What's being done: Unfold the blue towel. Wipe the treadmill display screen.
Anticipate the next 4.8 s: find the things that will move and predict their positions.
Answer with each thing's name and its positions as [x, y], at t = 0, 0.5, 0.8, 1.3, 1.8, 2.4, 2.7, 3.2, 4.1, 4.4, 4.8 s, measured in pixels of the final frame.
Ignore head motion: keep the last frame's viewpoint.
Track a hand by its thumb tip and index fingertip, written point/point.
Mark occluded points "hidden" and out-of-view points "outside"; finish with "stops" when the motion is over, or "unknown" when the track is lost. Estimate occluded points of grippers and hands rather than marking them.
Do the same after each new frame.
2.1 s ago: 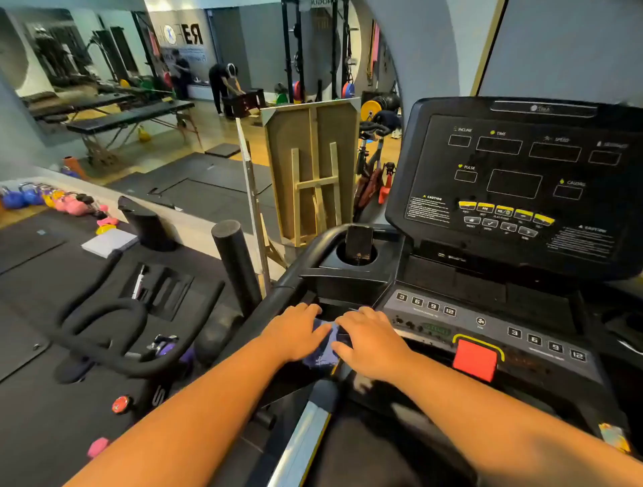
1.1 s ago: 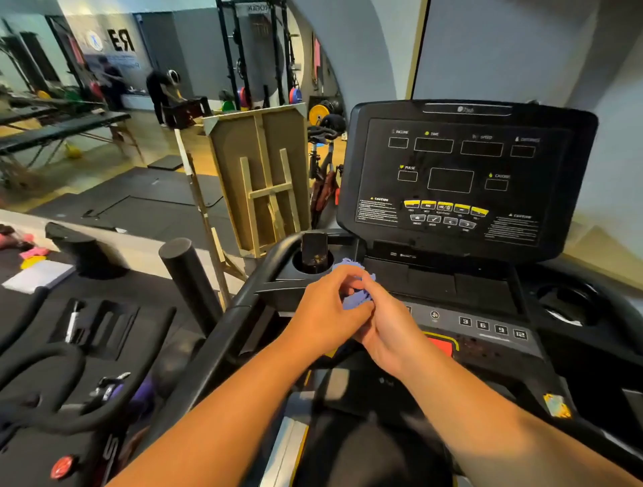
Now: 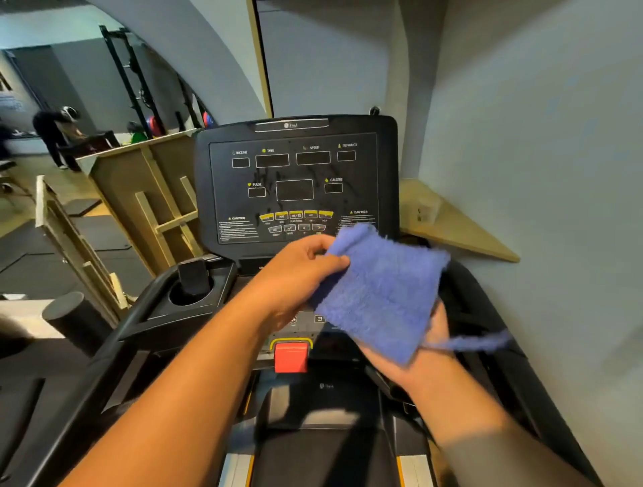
blue towel: [382, 291] [352, 308] [339, 274] [303, 257] [297, 163] [259, 171] [294, 156] [275, 169] [247, 228] [286, 231] [277, 236]
left hand: [349, 261]/[354, 260] [311, 267]/[310, 268] [235, 289]/[234, 285] [208, 293]/[197, 309] [210, 288]/[201, 306] [210, 283]/[203, 300] [209, 281]/[203, 299] [209, 286]/[197, 305] [210, 287]/[201, 306] [211, 289]/[203, 310] [212, 290]/[206, 310]
right hand: [406, 266]/[372, 262] [362, 297]/[352, 297] [351, 261]/[342, 256] [317, 239]/[304, 234] [265, 175]/[293, 156] [250, 199]/[242, 167] [281, 181]/[284, 152] [273, 195]/[265, 164] [253, 251]/[232, 233] [288, 255]/[270, 238] [283, 258]/[266, 247]

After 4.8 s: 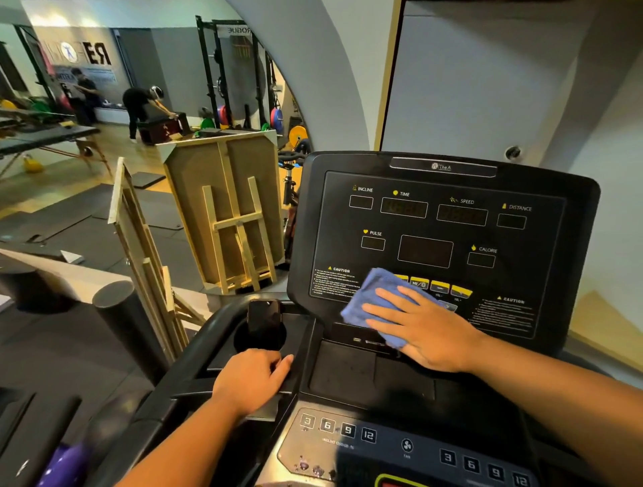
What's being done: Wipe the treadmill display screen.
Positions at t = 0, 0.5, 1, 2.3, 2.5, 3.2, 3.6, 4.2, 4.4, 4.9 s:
blue towel: [387, 305] [351, 301] [352, 285] [416, 188] [370, 204] [457, 220] [388, 262] [398, 307] [431, 316] [436, 319]
left hand: [291, 355]/[277, 377] [290, 355]/[275, 374] [291, 354]/[276, 374] [292, 352]/[272, 359] [293, 351]/[275, 359] [291, 351]/[275, 366] [289, 353]/[273, 375] [289, 354]/[277, 376] stops
right hand: [392, 337]/[369, 315] [353, 329]/[335, 308] [355, 316]/[334, 293] [392, 215]/[400, 180] [362, 240]/[352, 203] [436, 243]/[443, 210] [387, 296]/[377, 263] [402, 339]/[381, 320] [435, 348]/[412, 325] [442, 351]/[419, 324]

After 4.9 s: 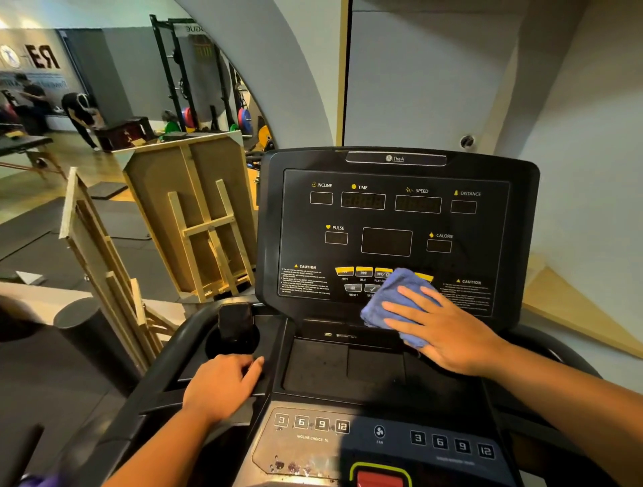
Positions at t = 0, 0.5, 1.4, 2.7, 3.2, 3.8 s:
blue towel: [402, 306] [396, 260] [419, 176] [464, 261] [453, 294] [320, 283]
left hand: [262, 355]/[255, 379] [262, 354]/[251, 378] [265, 353]/[256, 363] [268, 350]/[267, 366] [266, 355]/[260, 372] [261, 356]/[253, 375]
right hand: [409, 337]/[386, 313] [384, 294]/[377, 260] [397, 201]/[402, 169] [437, 285]/[445, 247] [454, 325]/[436, 293] [325, 316]/[305, 294]

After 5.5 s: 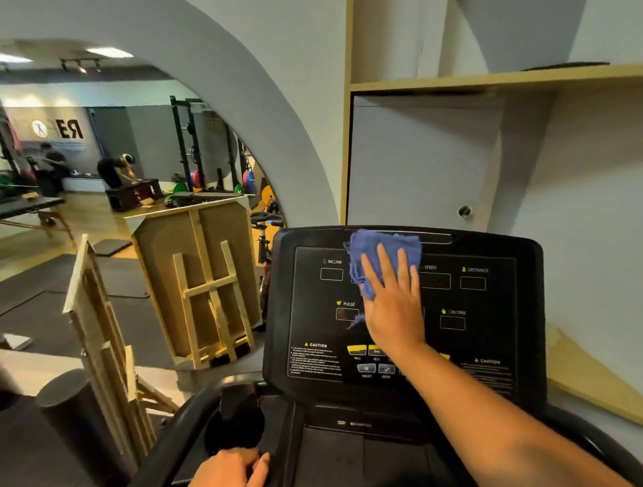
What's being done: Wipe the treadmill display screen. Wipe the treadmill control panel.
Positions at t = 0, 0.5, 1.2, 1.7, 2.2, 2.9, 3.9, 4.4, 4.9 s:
blue towel: [384, 261] [510, 270] [330, 279] [501, 256] [289, 325] [502, 291] [432, 401] outside outside
right hand: [362, 292]/[366, 256] [486, 298]/[496, 265] [322, 320]/[310, 282] [468, 275]/[481, 247] [293, 361]/[269, 337] [491, 321]/[479, 290] [419, 429]/[404, 401] outside outside

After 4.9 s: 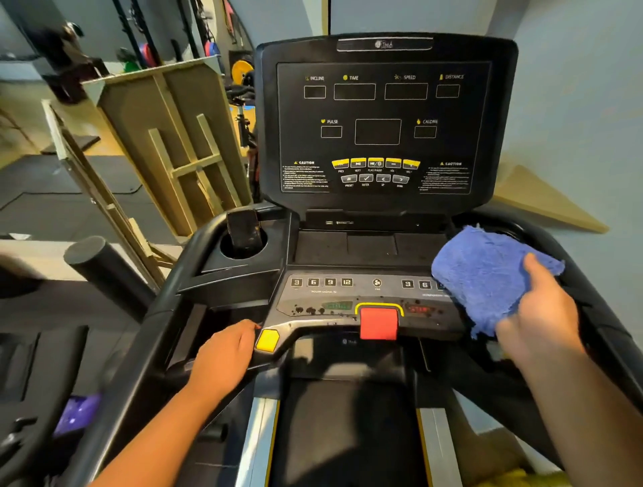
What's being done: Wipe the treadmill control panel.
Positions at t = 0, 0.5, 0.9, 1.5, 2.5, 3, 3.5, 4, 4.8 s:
blue towel: [490, 276] [469, 300] [389, 302] [327, 307] [301, 308] [313, 302] [336, 303] [439, 289] [437, 305]
left hand: [248, 327]/[256, 341] [242, 332]/[244, 332] [242, 326]/[243, 354] [250, 326]/[248, 348] stops
right hand: [529, 253]/[507, 261] [437, 302]/[433, 293] [377, 342]/[362, 311] [309, 345]/[300, 315] [292, 354]/[275, 323] [305, 345]/[288, 315] [329, 344]/[313, 313] [400, 307]/[427, 267] [408, 330]/[420, 295]

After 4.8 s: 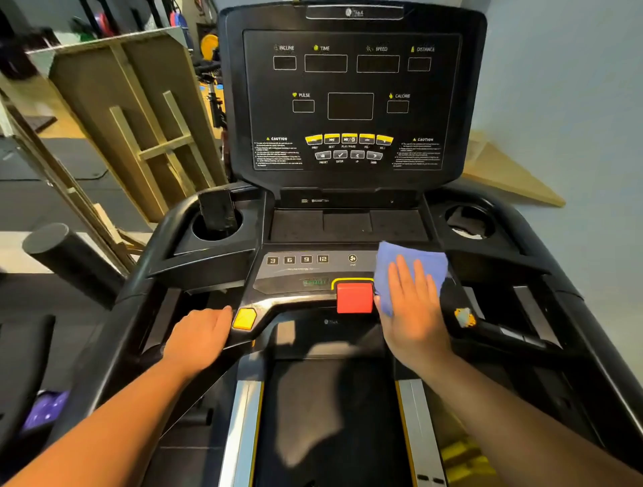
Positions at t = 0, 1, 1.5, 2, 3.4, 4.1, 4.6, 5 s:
blue towel: [410, 277] [357, 262] [425, 268] [261, 290] [384, 269] [443, 280] [437, 277] [256, 304]
left hand: [224, 307]/[222, 327] [222, 306]/[222, 331] [220, 308]/[223, 319] [224, 308]/[219, 338] [222, 307]/[223, 328] [221, 306]/[221, 327] [222, 307]/[222, 329] [223, 313]/[219, 342]
right hand: [382, 302]/[394, 269] [328, 280]/[343, 244] [412, 292]/[417, 264] [246, 324]/[240, 279] [378, 297]/[378, 259] [435, 314]/[443, 281] [415, 312]/[425, 274] [246, 337]/[237, 293]

